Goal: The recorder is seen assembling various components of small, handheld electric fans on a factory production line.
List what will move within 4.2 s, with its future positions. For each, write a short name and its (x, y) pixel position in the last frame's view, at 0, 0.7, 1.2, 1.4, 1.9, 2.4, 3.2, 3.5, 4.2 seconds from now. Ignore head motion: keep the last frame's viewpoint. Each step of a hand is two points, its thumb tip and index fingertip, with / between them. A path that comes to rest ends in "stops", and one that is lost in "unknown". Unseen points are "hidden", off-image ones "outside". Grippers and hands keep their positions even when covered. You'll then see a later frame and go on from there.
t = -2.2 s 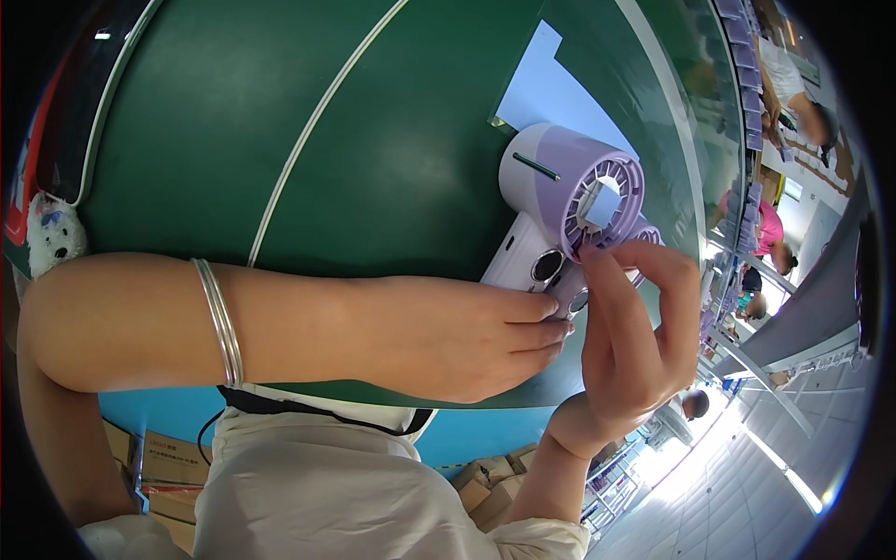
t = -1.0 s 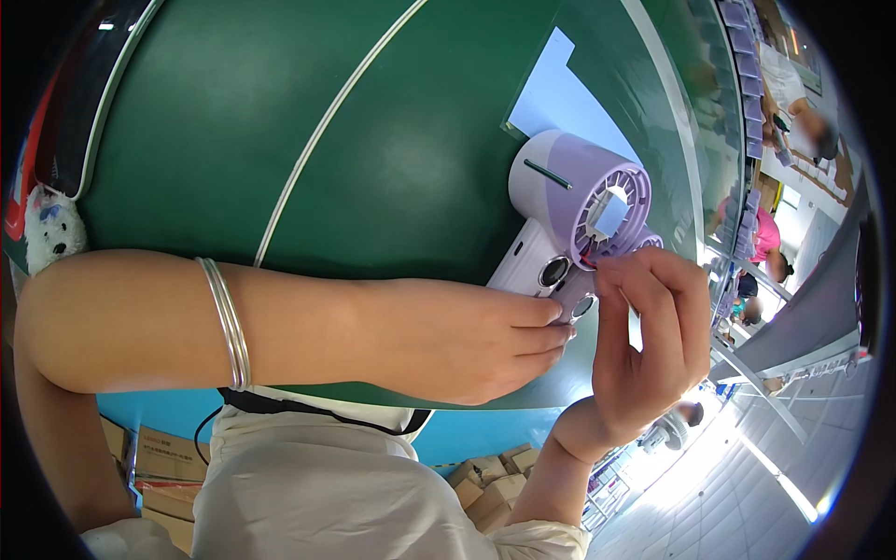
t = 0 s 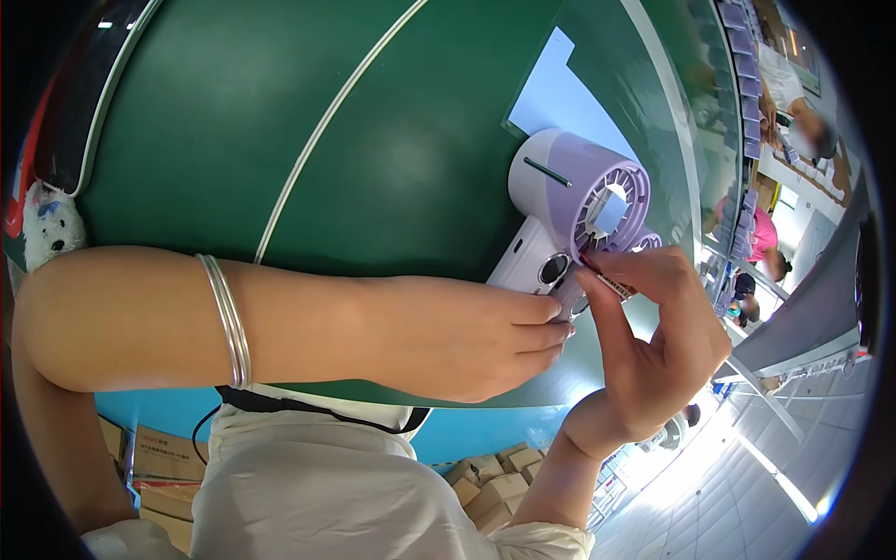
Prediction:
white square cooling chip with wires: (616, 287) (626, 290) (634, 230) (621, 214) (624, 212) (609, 218) stops
right hand: (585, 278)/(610, 270) (595, 284)/(624, 258) (607, 230)/(658, 211) (604, 223)/(643, 196) (603, 221)/(635, 195) (588, 226)/(616, 199) (583, 227)/(619, 197) (590, 217)/(623, 189) (595, 238)/(619, 193)

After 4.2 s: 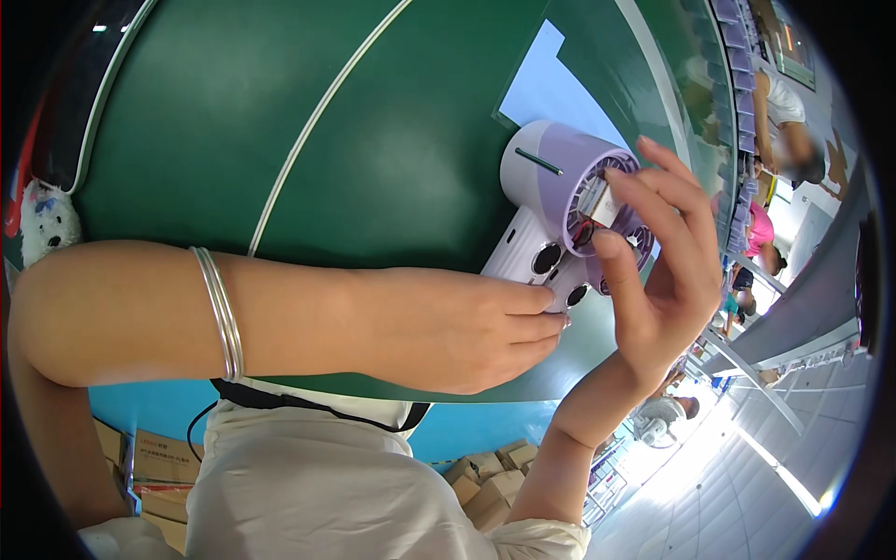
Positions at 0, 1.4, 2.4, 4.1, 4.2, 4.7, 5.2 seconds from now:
purple and white handheld fan: (582, 286) (575, 285) (577, 284) (565, 281) (568, 284) (575, 281) (582, 278)
white square cooling chip with wires: (602, 204) (601, 204) (602, 201) (607, 192) (608, 191) (599, 193) (540, 181)
left hand: (495, 348)/(533, 329) (487, 350)/(521, 325) (491, 348)/(523, 324) (485, 344)/(515, 327) (485, 345)/(517, 328) (475, 356)/(526, 334) (482, 348)/(524, 330)
right hand: (590, 229)/(613, 183) (591, 245)/(606, 177) (588, 235)/(610, 175) (586, 188)/(610, 217) (590, 190)/(612, 216) (578, 192)/(606, 219) (635, 220)/(643, 225)

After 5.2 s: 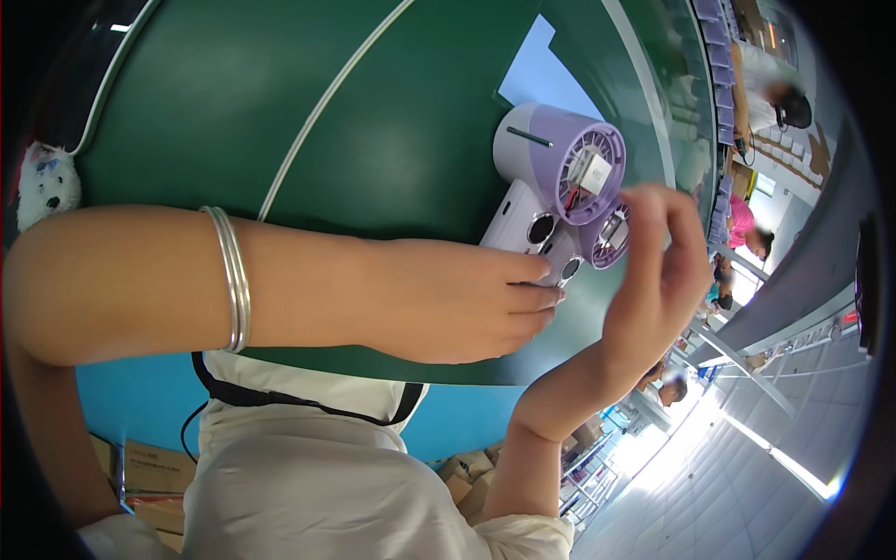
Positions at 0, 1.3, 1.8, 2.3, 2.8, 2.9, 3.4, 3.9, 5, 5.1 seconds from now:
purple and white handheld fan: (543, 207) (489, 197) (487, 205) (488, 213) (492, 219) (493, 219) (493, 219) (492, 219) (506, 218) (508, 220)
purple and white handheld fan: (577, 259) (532, 253) (532, 258) (535, 264) (540, 268) (541, 268) (541, 268) (540, 270) (550, 266) (550, 267)
small blue square pad: hidden hidden hidden (650, 233) (613, 238) (617, 239) stops
left hand: (485, 330)/(524, 311) (449, 327)/(500, 313) (462, 322)/(504, 315) (472, 329)/(503, 319) (479, 348)/(515, 317) (481, 348)/(515, 317) (478, 344)/(513, 318) (478, 338)/(508, 321) stops
right hand: (627, 199)/(634, 205) (586, 169)/(593, 166) (603, 183)/(605, 182) (630, 239)/(645, 231) (597, 241)/(621, 240) (600, 241)/(623, 239) (605, 240)/(627, 231) (606, 239)/(633, 226) (587, 161)/(613, 147) (586, 160)/(608, 149)

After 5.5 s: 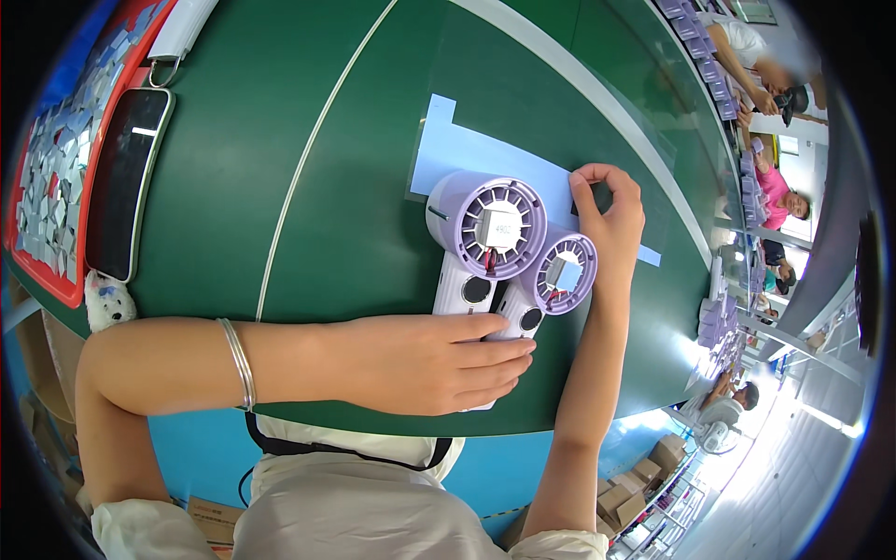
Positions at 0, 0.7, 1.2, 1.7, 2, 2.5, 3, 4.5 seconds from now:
purple and white handheld fan: (477, 280) (485, 282) (486, 283) (485, 285) (489, 287) (494, 269) (475, 278) (475, 278)
small blue square pad: (568, 186) (523, 264) (499, 236) (502, 230) stops
left hand: (473, 387)/(505, 371) (480, 394)/(509, 368) (473, 388)/(505, 369) (477, 395)/(509, 370) (474, 391)/(509, 372) (477, 384)/(514, 366) (287, 98)/(319, 65) unknown
right hand: (575, 180)/(580, 178) (544, 258)/(565, 232) (519, 230)/(548, 201) (522, 225)/(555, 193) (525, 228)/(559, 196) (548, 225)/(575, 195) (650, 240)/(664, 224) (610, 230)/(633, 218)

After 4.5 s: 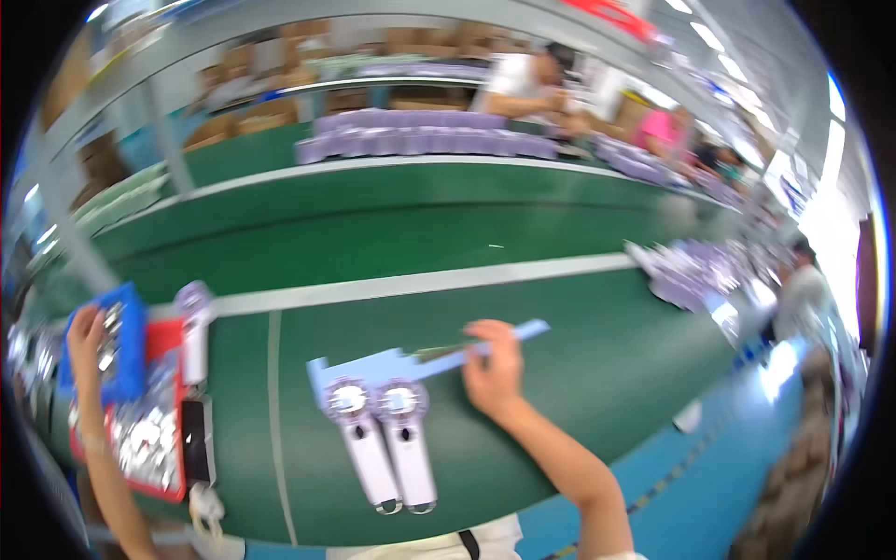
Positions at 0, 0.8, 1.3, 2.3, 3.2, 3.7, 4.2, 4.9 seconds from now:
purple and white handheld fan: (358, 431) (358, 431) (358, 431) (358, 431) (358, 431) (358, 431) (373, 428) (382, 448)
round shiny metal cap: hidden (393, 474) (408, 400) stops
round shiny metal cap: hidden hidden hidden hidden hidden (381, 458) (371, 394) (374, 400)
left hand: (95, 323)/(94, 315) (387, 489)/(392, 437) (435, 520)/(432, 497) (437, 515)/(436, 508) (356, 469)/(351, 427) (367, 466)/(354, 411) (389, 421)/(347, 353) (393, 428)/(361, 359)
right hand: (468, 350)/(467, 332) (408, 487)/(400, 452) (422, 415)/(419, 388) (422, 430)/(413, 392) (382, 484)/(372, 457) (393, 465)/(383, 440) (382, 411)/(366, 383) (381, 412)/(373, 389)

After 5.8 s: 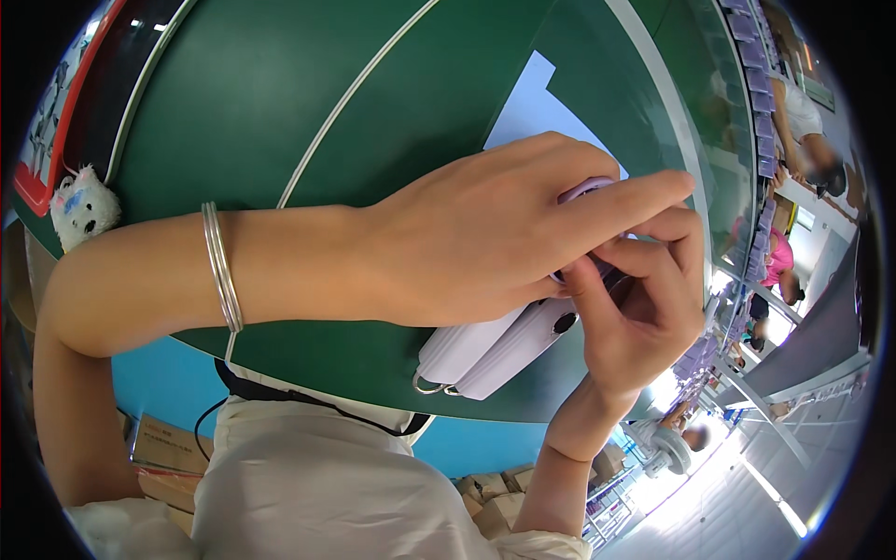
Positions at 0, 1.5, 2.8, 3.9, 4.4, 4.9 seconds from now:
purple and white handheld fan: (487, 330) (567, 319) outside hidden hidden hidden
purple and white handheld fan: (563, 322) (563, 322) outside hidden hidden hidden
round shiny metal cap: (622, 291) (622, 291) outside hidden hidden hidden
left hand: (552, 262)/(673, 184) (499, 300)/(585, 148) outside (577, 53)/outside (562, 176)/(608, 131) (551, 167)/(612, 116)
right hand: (545, 257)/(589, 228) (592, 286)/(651, 238) (594, 213)/(642, 194) (549, 238)/(593, 204) (668, 271)/(679, 281) (679, 292)/(682, 294)

